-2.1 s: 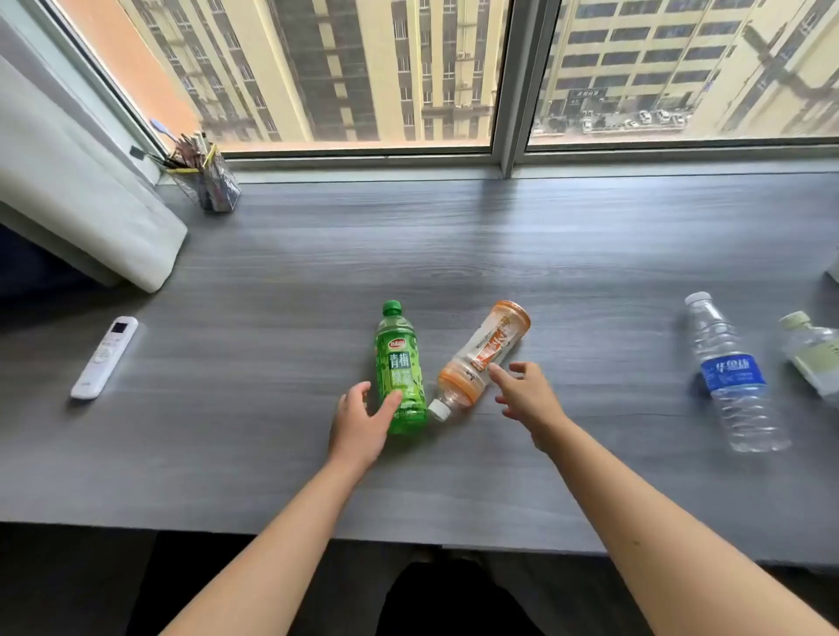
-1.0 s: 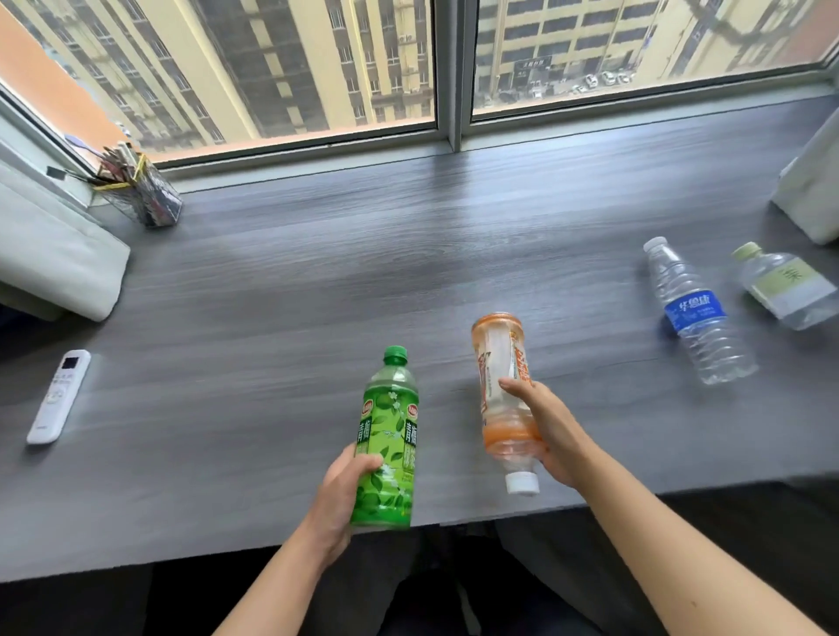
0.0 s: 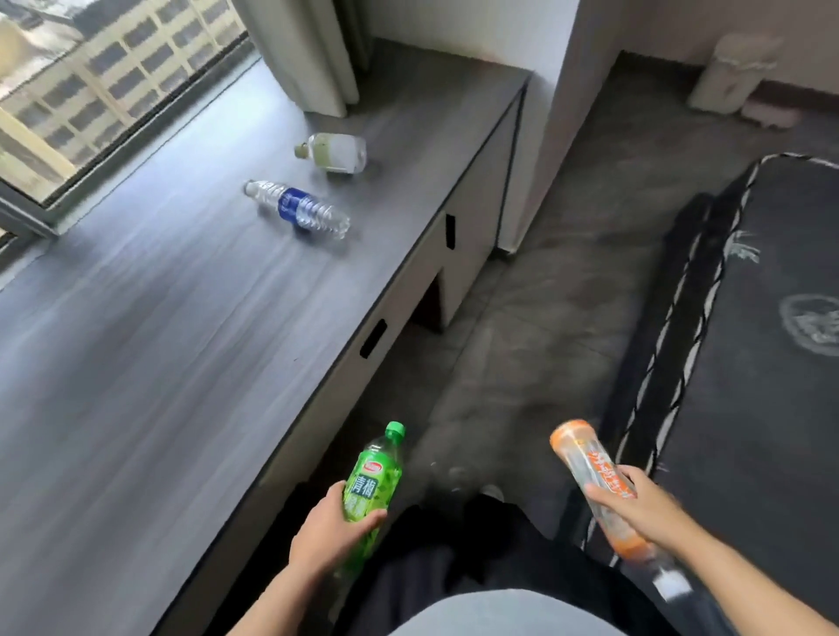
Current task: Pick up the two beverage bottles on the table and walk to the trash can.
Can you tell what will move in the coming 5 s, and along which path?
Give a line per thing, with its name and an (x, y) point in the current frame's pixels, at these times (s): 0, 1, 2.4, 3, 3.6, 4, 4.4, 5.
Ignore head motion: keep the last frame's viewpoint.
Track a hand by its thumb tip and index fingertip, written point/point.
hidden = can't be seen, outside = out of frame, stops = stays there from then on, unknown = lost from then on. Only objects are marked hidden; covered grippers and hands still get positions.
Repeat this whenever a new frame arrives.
green tea bottle with green cap: (371, 494) (478, 319) (616, 133) (642, 70) (692, 8) outside outside outside
orange-label bottle with white cap: (612, 501) (737, 493) outside outside outside outside outside outside
left hand: (387, 507)/(352, 482) (492, 328)/(462, 316) (630, 136)/(596, 142) (653, 74)/(624, 82) (708, 4)/(670, 29) outside/(683, 2) outside outside
right hand: (582, 489)/(603, 474) (704, 490)/(714, 497) (817, 212)/(833, 234) (827, 133)/outside outside outside outside outside

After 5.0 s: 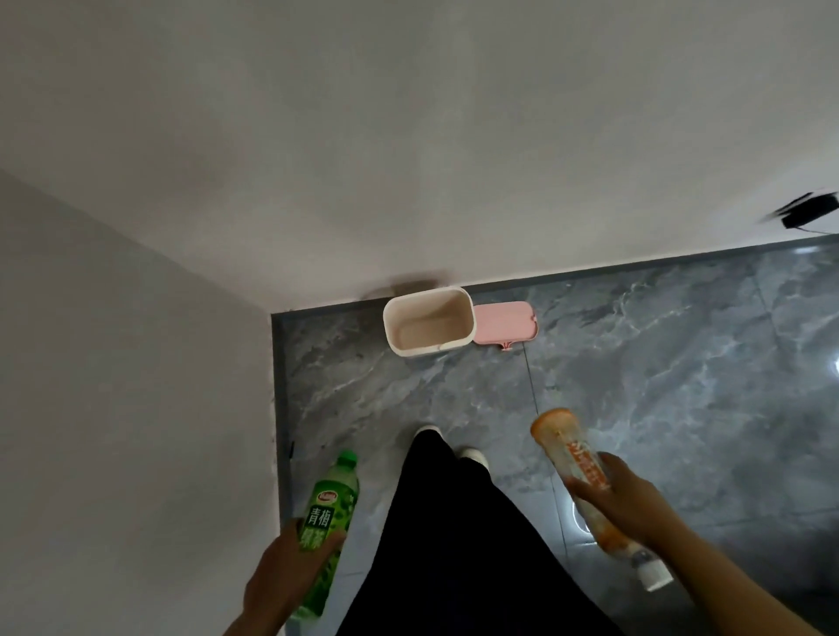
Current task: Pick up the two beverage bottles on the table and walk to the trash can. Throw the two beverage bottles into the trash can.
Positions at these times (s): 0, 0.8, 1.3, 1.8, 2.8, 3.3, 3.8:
green tea bottle with green cap: (324, 531) (424, 322) stops
orange-label bottle with white cap: (594, 490) (479, 343) (452, 332) (440, 331) (421, 330) (428, 333) (428, 333)
left hand: (340, 524)/(314, 522) (424, 334)/(410, 306) (426, 336)/(425, 315) (408, 319)/(405, 315) (406, 321)/(408, 321) (393, 339)/(396, 346) (365, 392)/(376, 403)
right hand: (567, 483)/(587, 461) (467, 346)/(475, 327) (445, 343)/(448, 321) (440, 337)/(439, 319) (431, 330)/(426, 329) (453, 324)/(448, 330) (490, 350)/(480, 360)

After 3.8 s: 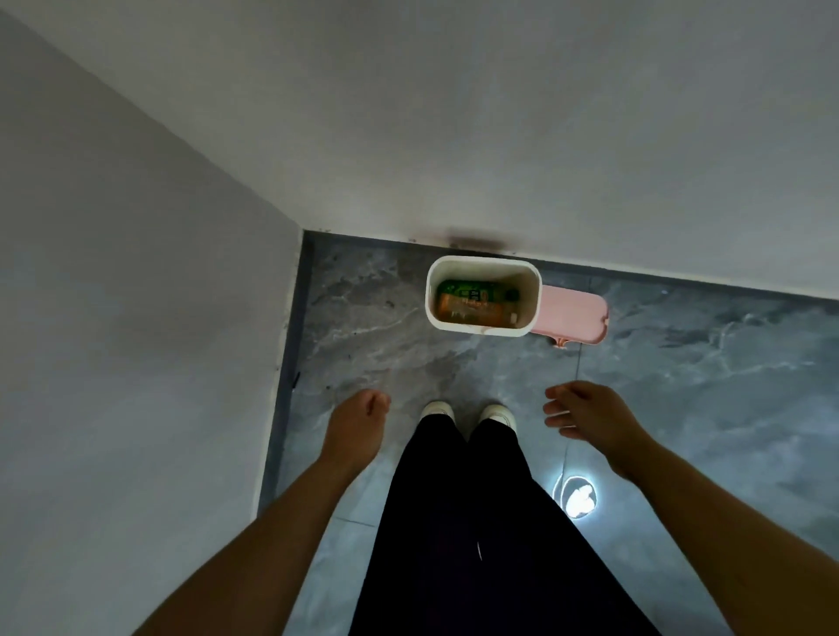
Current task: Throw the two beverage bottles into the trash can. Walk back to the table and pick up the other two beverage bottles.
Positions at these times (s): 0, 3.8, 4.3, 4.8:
left hand: (377, 389)/(387, 404) outside outside outside
right hand: (558, 389)/(540, 396) outside outside outside

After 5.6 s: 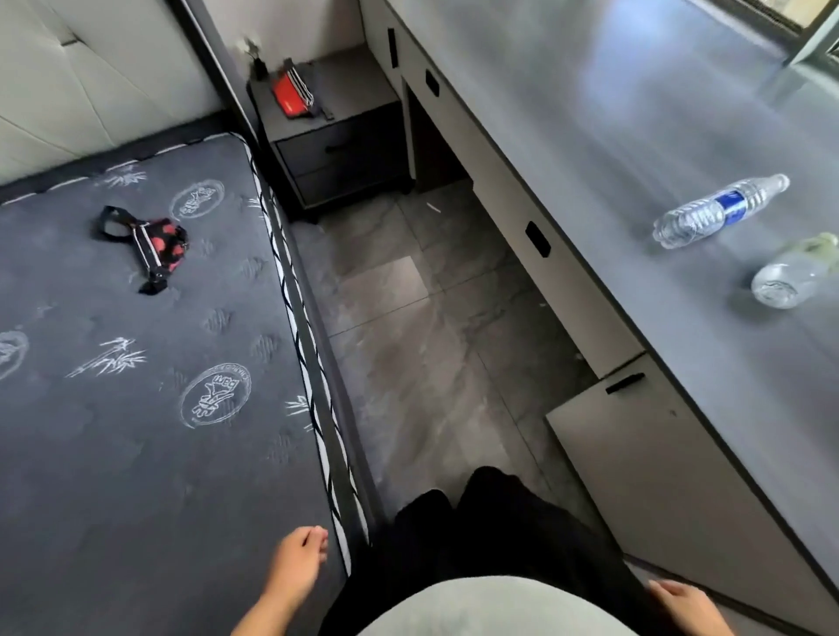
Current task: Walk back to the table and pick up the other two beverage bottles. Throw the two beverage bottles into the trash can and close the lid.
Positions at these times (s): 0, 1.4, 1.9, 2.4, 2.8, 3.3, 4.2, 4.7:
clear water bottle with blue label: (721, 210) (721, 210) (721, 210) (716, 205) (700, 199) (696, 201) (598, 259) (540, 331)
short bottle with pale green label: (796, 273) (796, 273) (796, 273) (796, 273) (798, 271) (798, 279) (583, 396) (413, 509)
left hand: (319, 534)/(332, 543) (507, 210)/(517, 215) (715, 194)/(694, 182) (715, 218)/(699, 199) (701, 213)/(693, 196) (695, 213)/(690, 196) (579, 262)/(608, 260) (523, 334)/(555, 331)
right hand: (647, 593)/(644, 601) (616, 415)/(607, 418) (794, 257)/(791, 248) (828, 250)/outside (771, 244)/outside (797, 246)/(829, 281) (598, 366)/(610, 399) (440, 485)/(429, 527)

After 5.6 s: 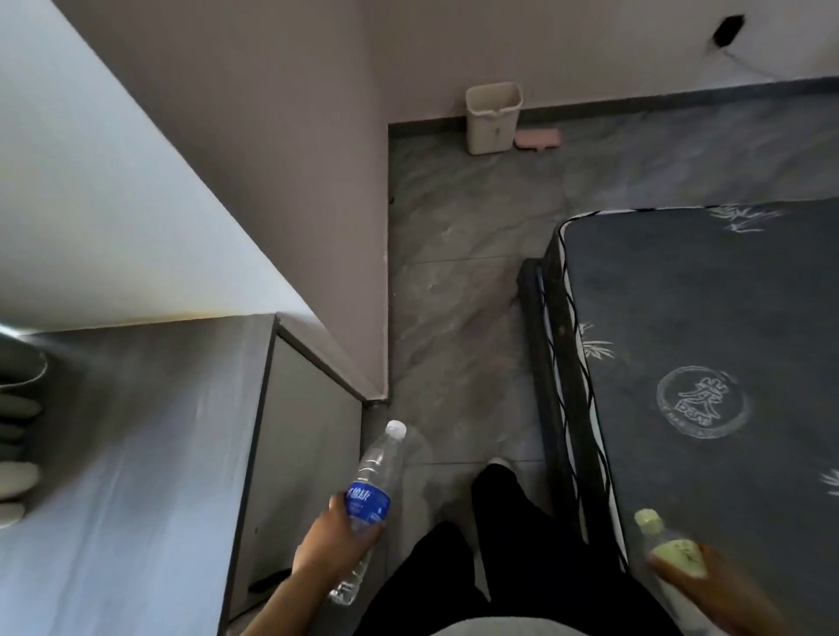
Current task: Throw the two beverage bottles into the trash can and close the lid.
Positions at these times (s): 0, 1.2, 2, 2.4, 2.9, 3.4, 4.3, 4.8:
clear water bottle with blue label: (367, 506) (409, 265) (406, 167) (430, 118) (436, 86) (446, 39) (460, 46) (484, 78)
short bottle with pale green label: (682, 570) (653, 324) (612, 198) (622, 165) (610, 100) (617, 81) (568, 32) (539, 80)
left hand: (383, 521)/(350, 499) (423, 273)/(398, 270) (422, 162)/(396, 179) (444, 115)/(420, 126) (454, 74)/(430, 104) (459, 30)/(437, 49) (470, 38)/(452, 52) (486, 77)/(477, 74)
right hand: (647, 568)/(667, 539) (626, 304)/(651, 313) (593, 182)/(609, 187) (599, 142)/(617, 159) (590, 69)/(613, 83) (598, 56)/(609, 67) (553, 1)/(568, 14) (530, 56)/(536, 60)

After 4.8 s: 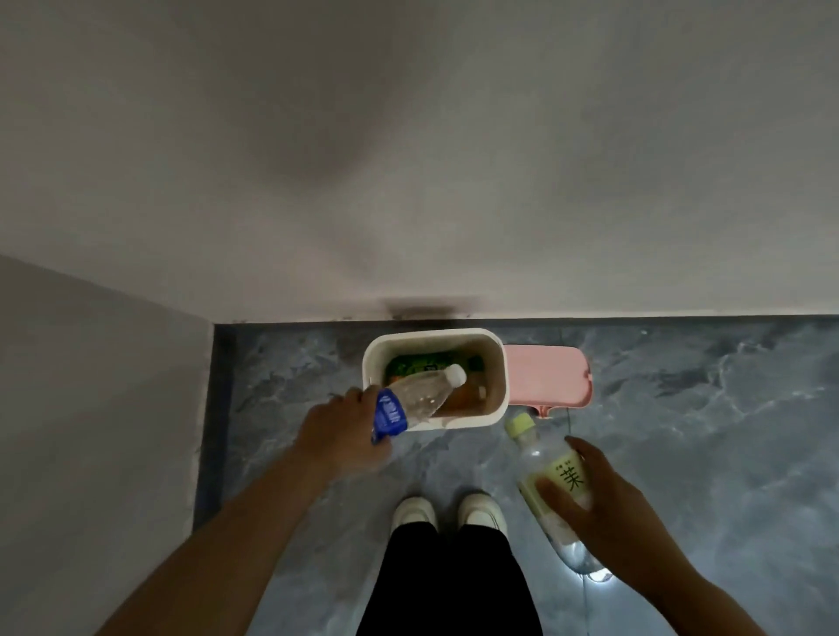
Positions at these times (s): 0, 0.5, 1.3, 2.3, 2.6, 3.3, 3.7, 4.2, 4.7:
clear water bottle with blue label: (391, 412) (437, 368) (427, 365) stops
short bottle with pale green label: (560, 492) (506, 448) (445, 391) (457, 391) (457, 391) (457, 391) (457, 391) (457, 391) hidden
pink trash can lid: (547, 376) (547, 376) (547, 376) (547, 376) (547, 376) (547, 376) (544, 373) (580, 366) (520, 372)
left hand: (392, 434)/(377, 380) (423, 384)/(433, 346) (404, 398)/(397, 380) (374, 386)/(362, 365) (367, 376)/(362, 360) (367, 376)/(366, 362) (367, 376)/(362, 359) (371, 382)/(368, 365) (410, 388)/(414, 378)
right hand: (534, 482)/(558, 436) (480, 448)/(498, 398) (436, 410)/(438, 362) (524, 405)/(528, 394) (526, 405)/(530, 397) (526, 404)/(526, 403) (543, 399)/(551, 399) (578, 391)/(586, 410) (533, 418)/(532, 417)

